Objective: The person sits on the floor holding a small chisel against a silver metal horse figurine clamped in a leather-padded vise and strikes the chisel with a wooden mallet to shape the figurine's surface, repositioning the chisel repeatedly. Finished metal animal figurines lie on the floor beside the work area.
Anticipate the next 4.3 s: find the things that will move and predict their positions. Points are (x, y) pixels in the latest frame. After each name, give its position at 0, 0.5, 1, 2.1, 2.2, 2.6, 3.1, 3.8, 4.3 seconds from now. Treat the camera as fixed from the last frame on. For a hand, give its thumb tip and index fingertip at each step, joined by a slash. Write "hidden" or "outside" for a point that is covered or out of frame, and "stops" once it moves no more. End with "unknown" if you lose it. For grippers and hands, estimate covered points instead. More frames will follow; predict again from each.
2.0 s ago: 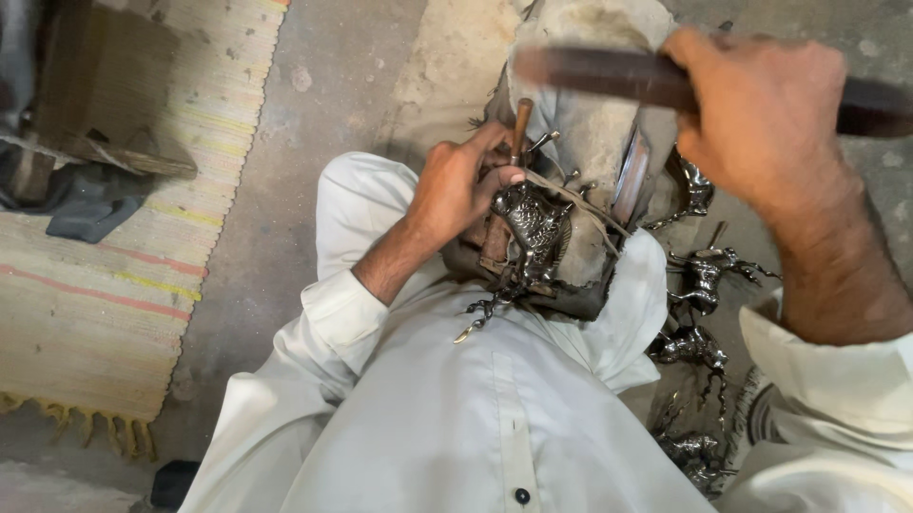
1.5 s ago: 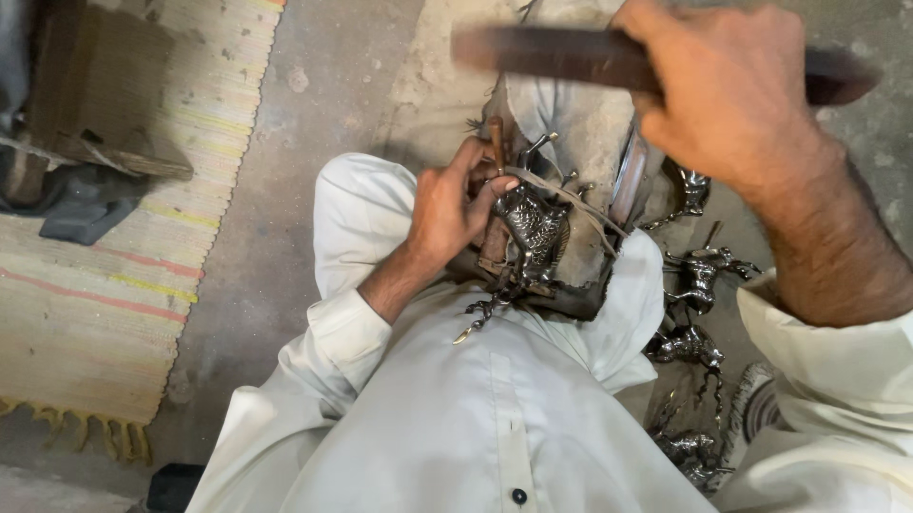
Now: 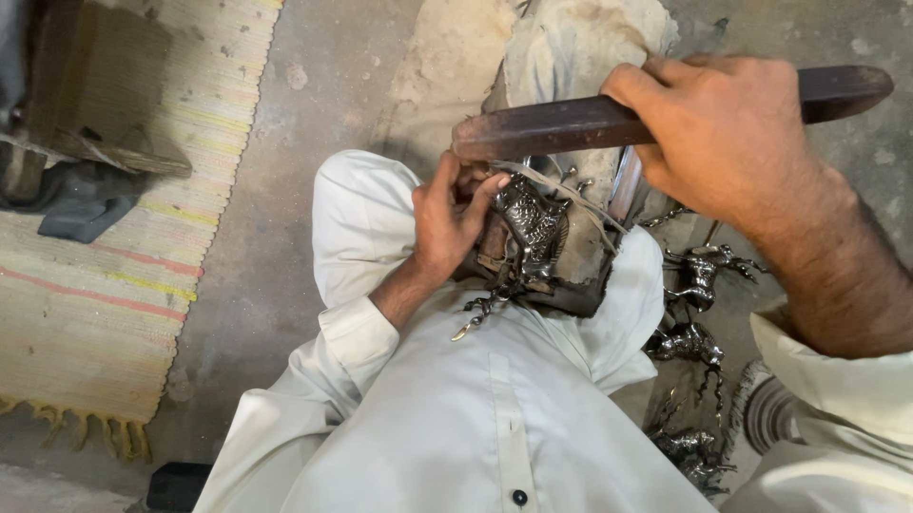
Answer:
dark wooden mallet stick: (673, 114) (699, 123) (684, 113) (720, 129) (730, 141) (714, 194) (694, 170) (726, 170) (687, 208)
small brown chisel: (472, 168) (478, 188) (471, 174) (516, 167) (523, 169) (548, 174) (502, 154) (554, 168) (522, 150)
left hand: (502, 175)/(478, 167) (506, 183)/(488, 170) (503, 170)/(479, 156) (517, 184)/(516, 162) (518, 188)/(526, 163) (527, 183)/(549, 164) (514, 176)/(495, 150) (533, 189)/(550, 164) (524, 180)/(518, 153)
right hand: (643, 138)/(628, 97) (639, 121)/(632, 112) (653, 136)/(636, 100) (705, 150)/(686, 109) (704, 150)/(687, 107) (701, 202)/(709, 170) (680, 184)/(695, 160) (695, 187)/(726, 179) (672, 228)/(685, 195)

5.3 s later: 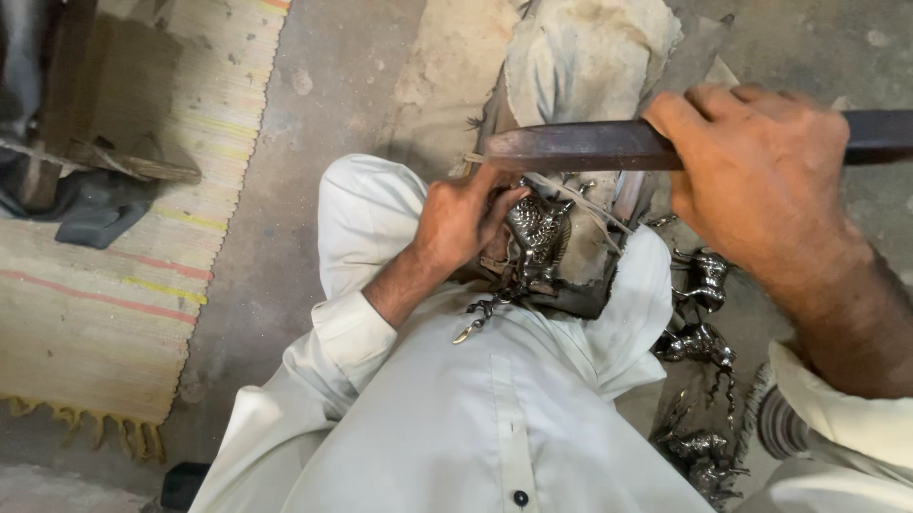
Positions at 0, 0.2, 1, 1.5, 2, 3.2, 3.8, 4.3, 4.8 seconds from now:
dark wooden mallet stick: (709, 143) (759, 113) (608, 251) (615, 248) (617, 258) (592, 110) (690, 66) (707, 105) (709, 193)
small brown chisel: (502, 181) (509, 180) (530, 285) (567, 283) (504, 210) (464, 157) (494, 142) (526, 153) (542, 178)
left hand: (521, 191)/(506, 169) (517, 195)/(501, 182) (536, 320)/(529, 303) (566, 318)/(567, 292) (515, 243)/(520, 219) (496, 170)/(467, 165) (510, 173)/(491, 147) (525, 182)/(523, 154) (523, 193)/(540, 173)
right hand: (691, 156)/(676, 129) (696, 127)/(731, 85) (579, 258)/(587, 250) (586, 236)/(593, 241) (588, 243)/(592, 244) (577, 124)/(578, 90) (649, 97)/(625, 42) (695, 147)/(698, 107) (690, 200)/(715, 183)

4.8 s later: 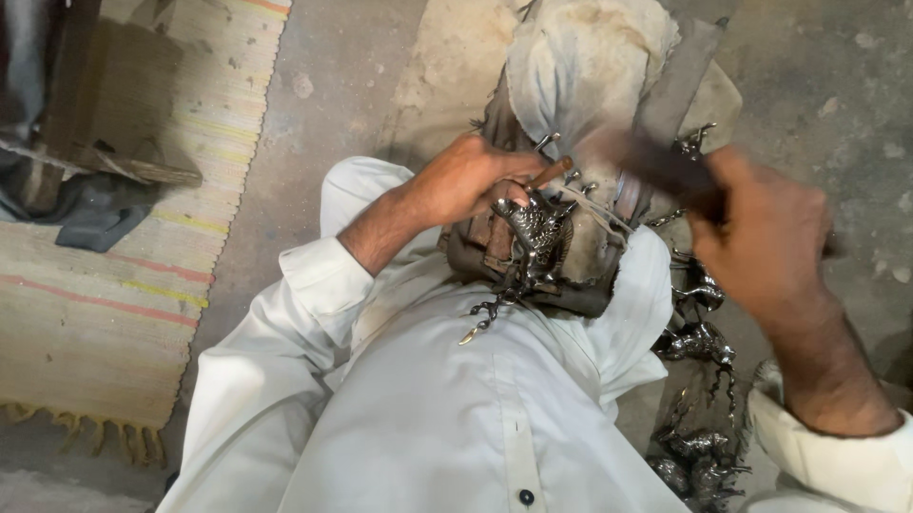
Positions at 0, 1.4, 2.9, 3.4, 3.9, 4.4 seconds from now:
dark wooden mallet stick: (706, 192) (664, 253) (652, 146) (714, 162) (760, 193) (775, 225)
small brown chisel: (541, 180) (525, 154) (489, 155) (527, 173) (536, 181) (544, 199)
left hand: (522, 194)/(539, 174) (518, 184)/(535, 150) (506, 188)/(487, 168) (524, 193)/(524, 166) (516, 194)/(532, 173) (515, 205)/(543, 190)
right hand: (688, 200)/(712, 183) (650, 269)/(667, 246) (647, 143)/(661, 119) (694, 179)/(693, 139) (711, 198)/(759, 189) (704, 226)/(743, 217)

